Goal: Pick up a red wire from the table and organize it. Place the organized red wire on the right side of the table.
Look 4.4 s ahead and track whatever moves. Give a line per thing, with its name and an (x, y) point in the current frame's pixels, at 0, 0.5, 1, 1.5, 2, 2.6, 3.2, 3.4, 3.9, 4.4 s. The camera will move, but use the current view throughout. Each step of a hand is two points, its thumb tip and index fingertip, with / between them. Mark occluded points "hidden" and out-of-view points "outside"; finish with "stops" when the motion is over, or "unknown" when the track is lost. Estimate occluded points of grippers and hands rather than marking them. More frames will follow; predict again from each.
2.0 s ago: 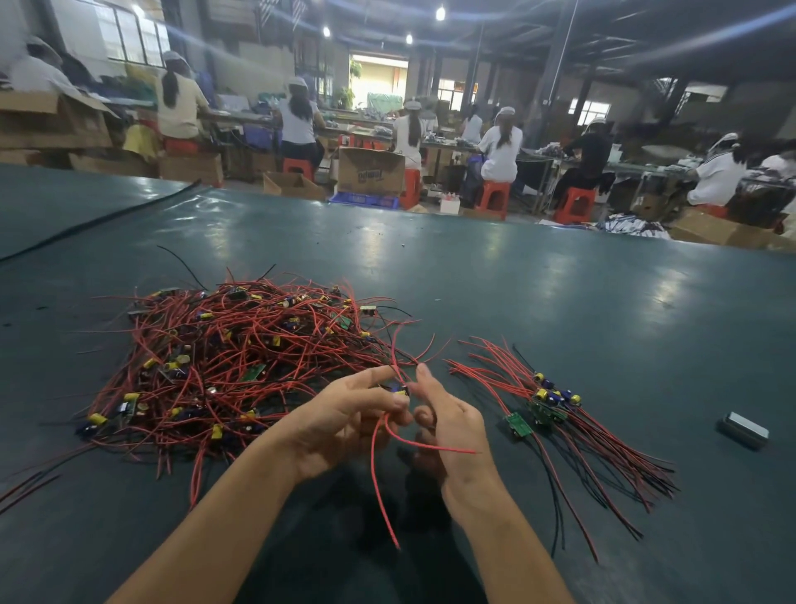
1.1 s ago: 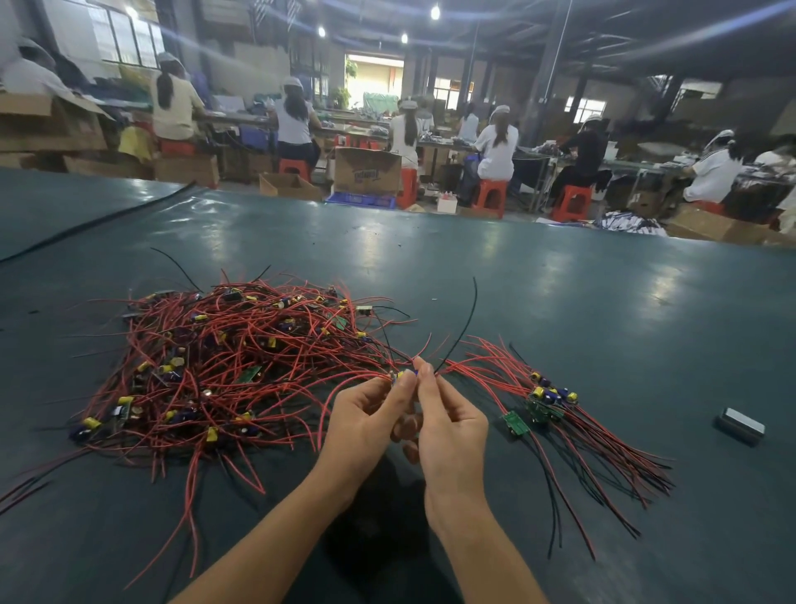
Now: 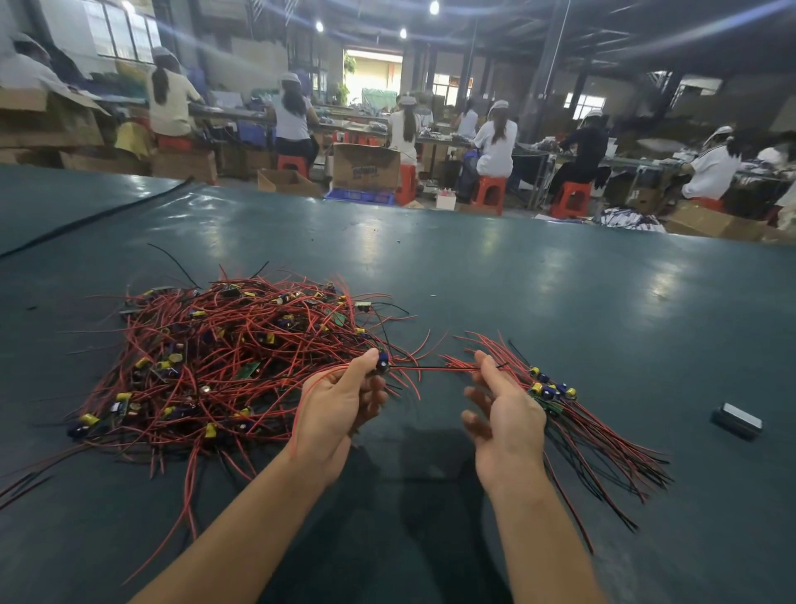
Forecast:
small circuit board with red and black wires: (381, 361) (384, 366) (392, 364) (407, 367) (460, 365) (520, 380) (521, 385) stops
left hand: (380, 347)/(389, 373) (385, 350)/(392, 382) (394, 353)/(403, 376) (404, 349)/(414, 393) (355, 337)/(383, 352) (361, 347)/(369, 347) (262, 336)/(271, 311) (280, 363)/(276, 332) (247, 306)/(247, 266) (260, 310)/(255, 309)
right hand: (475, 358)/(468, 358) (484, 362)/(480, 354) (497, 353)/(484, 353) (411, 362)/(401, 356) (457, 360)/(457, 361) (497, 378)/(495, 377) (546, 378)/(521, 363) (523, 374)/(500, 364) (485, 368)/(466, 365) (476, 368)/(459, 366)

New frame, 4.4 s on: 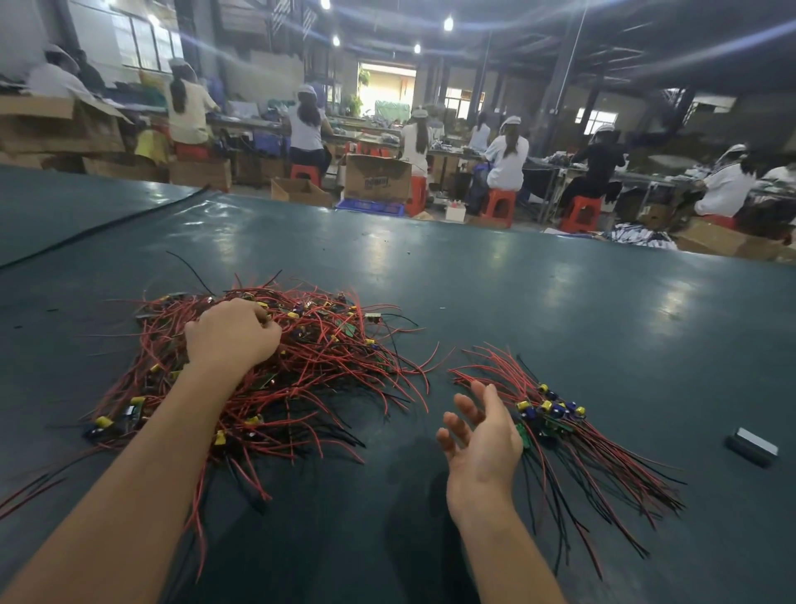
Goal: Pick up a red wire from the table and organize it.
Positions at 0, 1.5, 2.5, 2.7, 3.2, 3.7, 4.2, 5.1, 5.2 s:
small circuit board with red and black wires: (265, 319) (433, 374) (393, 399) (393, 400) (390, 400) (388, 402) (380, 401) (387, 403) (387, 404)
left hand: (273, 320)/(267, 318) (381, 370)/(375, 358) (409, 388)/(409, 424) (412, 388)/(413, 422) (412, 389)/(414, 425) (410, 386)/(398, 435) (397, 384)/(388, 430) (408, 389)/(403, 433) (406, 390)/(397, 434)
right hand: (483, 384)/(467, 382) (444, 365)/(429, 360) (409, 385)/(398, 385) (407, 389)/(399, 386) (405, 390)/(400, 389) (471, 374)/(472, 371) (487, 378)/(489, 369) (416, 388)/(416, 389) (443, 381)/(447, 382)

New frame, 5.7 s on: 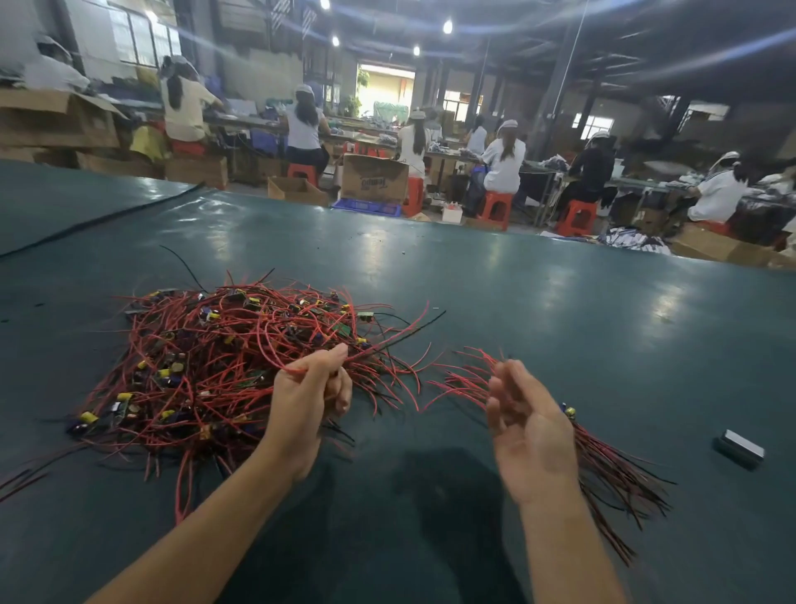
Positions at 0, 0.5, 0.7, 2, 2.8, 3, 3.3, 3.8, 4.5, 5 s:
small circuit board with red and black wires: (321, 367) (386, 419) (385, 385) (377, 387) (384, 394) (380, 389) (379, 387) (373, 380) (372, 383) (359, 379)
left hand: (346, 349)/(329, 393) (402, 400)/(378, 439) (392, 366)/(402, 412) (384, 372)/(400, 391) (409, 387)/(417, 410) (405, 381)/(416, 403) (402, 378)/(411, 406) (394, 374)/(387, 411) (391, 377)/(384, 415) (378, 367)/(379, 413)
right hand: (503, 368)/(499, 366) (389, 387)/(371, 409) (377, 398)/(370, 388) (398, 385)/(386, 380) (410, 386)/(400, 394) (409, 382)/(402, 391) (412, 386)/(407, 390) (447, 370)/(439, 380) (487, 386)/(486, 362) (451, 361)/(434, 369)

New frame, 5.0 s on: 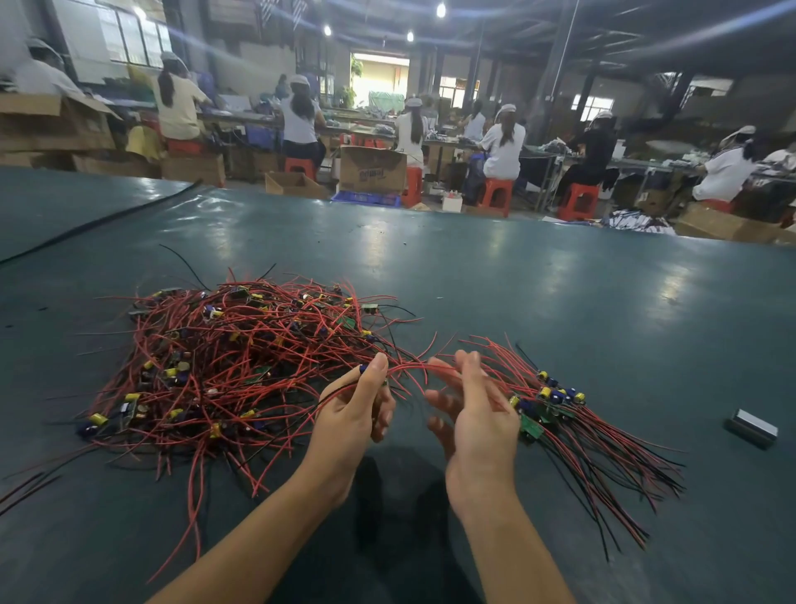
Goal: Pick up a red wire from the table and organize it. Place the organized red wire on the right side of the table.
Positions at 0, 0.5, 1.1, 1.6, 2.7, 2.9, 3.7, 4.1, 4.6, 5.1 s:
small circuit board with red and black wires: (367, 370) (384, 378) (393, 377) (451, 393) hidden hidden (539, 411) stops
small circuit board with red and black wires: hidden hidden hidden hidden hidden hidden hidden (339, 357) (399, 345) (393, 368)
left hand: (386, 356)/(388, 403) (406, 370)/(421, 386) (413, 371)/(404, 415) (445, 406)/(444, 422) (425, 405)/(416, 418) (381, 376)/(377, 383) (287, 343)/(287, 317) (417, 404)/(434, 377) (365, 345)/(403, 392) (391, 370)/(391, 369)
right hand: (460, 348)/(442, 357) (403, 373)/(390, 373) (496, 367)/(488, 368) (572, 332)/(548, 333) (472, 348)/(488, 349) (490, 348)/(514, 332) (409, 378)/(409, 353) (426, 346)/(372, 368) (409, 379)/(412, 348) (397, 380)/(391, 384)

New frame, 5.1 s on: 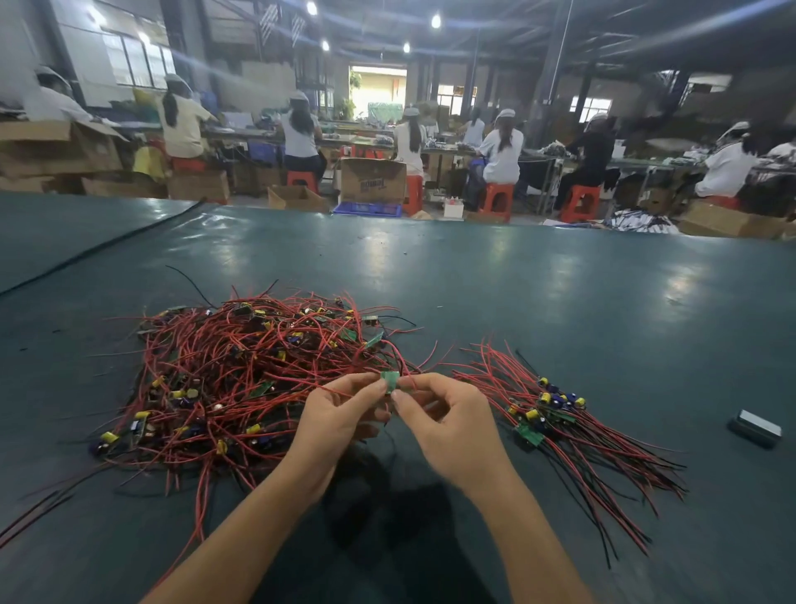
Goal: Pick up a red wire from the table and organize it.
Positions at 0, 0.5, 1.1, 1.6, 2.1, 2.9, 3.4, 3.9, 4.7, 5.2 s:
small circuit board with red and black wires: (391, 380) (385, 410) (420, 351) (365, 365) (365, 367) (388, 372) (380, 383) (361, 393) stops
left hand: (389, 382)/(389, 381) (365, 382)/(374, 389) (404, 389)/(405, 409) (367, 368)/(375, 366) (360, 357)/(379, 382) (393, 379)/(401, 375) (392, 375)/(399, 386) (381, 373)/(394, 400) (379, 372)/(393, 409) (391, 378)/(401, 413)
right hand: (395, 392)/(389, 396) (390, 413)/(402, 382) (430, 363)/(416, 384) (418, 384)/(432, 369) (379, 383)/(369, 390) (399, 376)/(389, 375) (394, 375)/(387, 375) (380, 385)/(376, 388) (450, 369)/(454, 362) (474, 367)/(469, 362)

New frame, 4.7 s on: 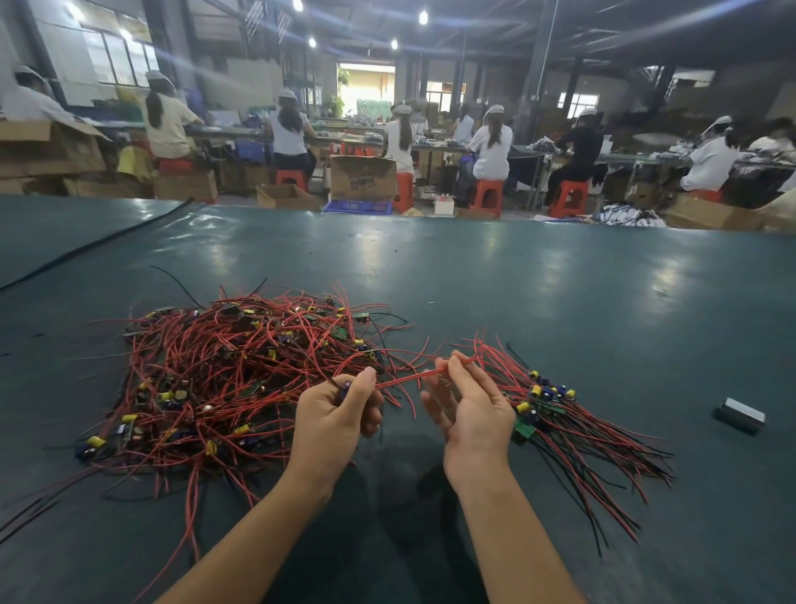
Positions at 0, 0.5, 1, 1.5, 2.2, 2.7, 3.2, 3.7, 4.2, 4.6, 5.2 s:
small circuit board with red and black wires: (347, 392) (352, 395) (346, 388) (350, 394) (353, 379) (325, 355) (377, 388) (389, 360) (368, 372) (374, 376) (356, 375)
left hand: (369, 367)/(383, 404) (381, 372)/(391, 408) (373, 365)/(386, 397) (378, 371)/(388, 406) (381, 371)/(386, 391) (322, 340)/(339, 348) (386, 371)/(375, 411) (416, 390)/(403, 424) (364, 358)/(387, 386) (376, 368)/(390, 389) (353, 360)/(346, 402)
right hand: (441, 363)/(444, 355) (464, 360)/(459, 355) (380, 367)/(375, 376) (427, 359)/(423, 370) (468, 355)/(460, 355) (491, 335)/(423, 353) (379, 370)/(368, 377) (408, 363)/(398, 372) (370, 377)/(365, 375) (392, 369)/(382, 375) (439, 358)/(445, 352)

